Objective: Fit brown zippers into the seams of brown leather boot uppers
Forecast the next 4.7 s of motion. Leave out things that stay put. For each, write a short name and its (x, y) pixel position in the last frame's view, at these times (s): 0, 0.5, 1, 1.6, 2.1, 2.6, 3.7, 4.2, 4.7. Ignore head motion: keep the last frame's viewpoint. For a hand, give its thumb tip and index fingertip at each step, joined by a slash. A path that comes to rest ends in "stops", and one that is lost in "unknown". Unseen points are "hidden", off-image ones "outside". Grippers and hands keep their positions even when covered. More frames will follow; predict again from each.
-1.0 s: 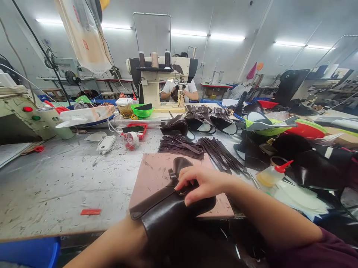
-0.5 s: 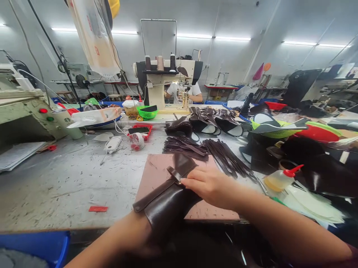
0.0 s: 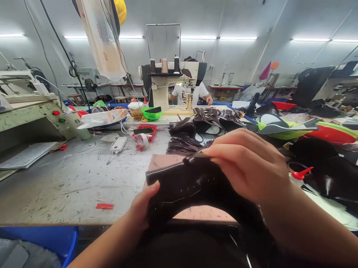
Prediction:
brown leather boot upper with strap: (187, 188) (187, 195) (181, 208) (183, 205) (186, 205) (184, 206) (230, 105) (221, 116) (221, 116)
left hand: (162, 182)/(177, 183) (160, 181)/(177, 184) (169, 216)/(179, 216) (171, 224)/(176, 211) (173, 225)/(177, 217) (173, 227)/(179, 218) unknown
right hand: (217, 159)/(207, 161) (213, 176)/(204, 177) (201, 208)/(194, 207) (203, 213)/(201, 210) (180, 248)/(195, 253) (192, 214)/(200, 220) (247, 93)/(242, 100) (227, 127)/(228, 125) (225, 152)/(228, 152)

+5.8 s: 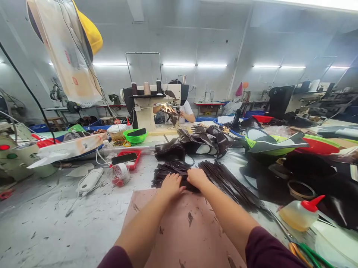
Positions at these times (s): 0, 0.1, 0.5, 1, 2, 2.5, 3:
small bunch of brown zippers: hidden hidden hidden hidden (162, 191) (172, 261) (174, 248)
left hand: (184, 187)/(182, 178) (185, 187)/(182, 179) (179, 180)/(178, 178) (174, 178)/(177, 176) unknown

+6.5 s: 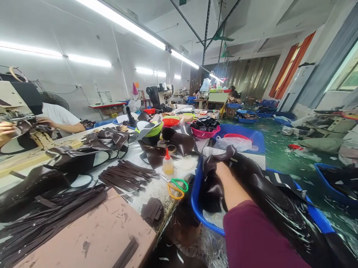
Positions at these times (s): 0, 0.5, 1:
brown leather boot upper: (215, 182) (237, 149) hidden
right hand: (212, 167)/(214, 164) (238, 115)/(234, 108) unknown

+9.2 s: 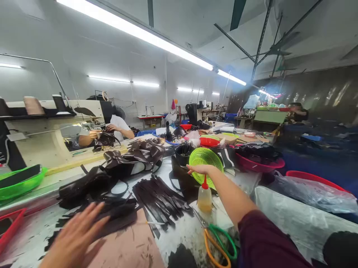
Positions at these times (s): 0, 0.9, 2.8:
lime green plastic basket: (206, 165) (195, 130) hidden
right hand: (187, 165)/(189, 175) (195, 142)/(191, 144) unknown

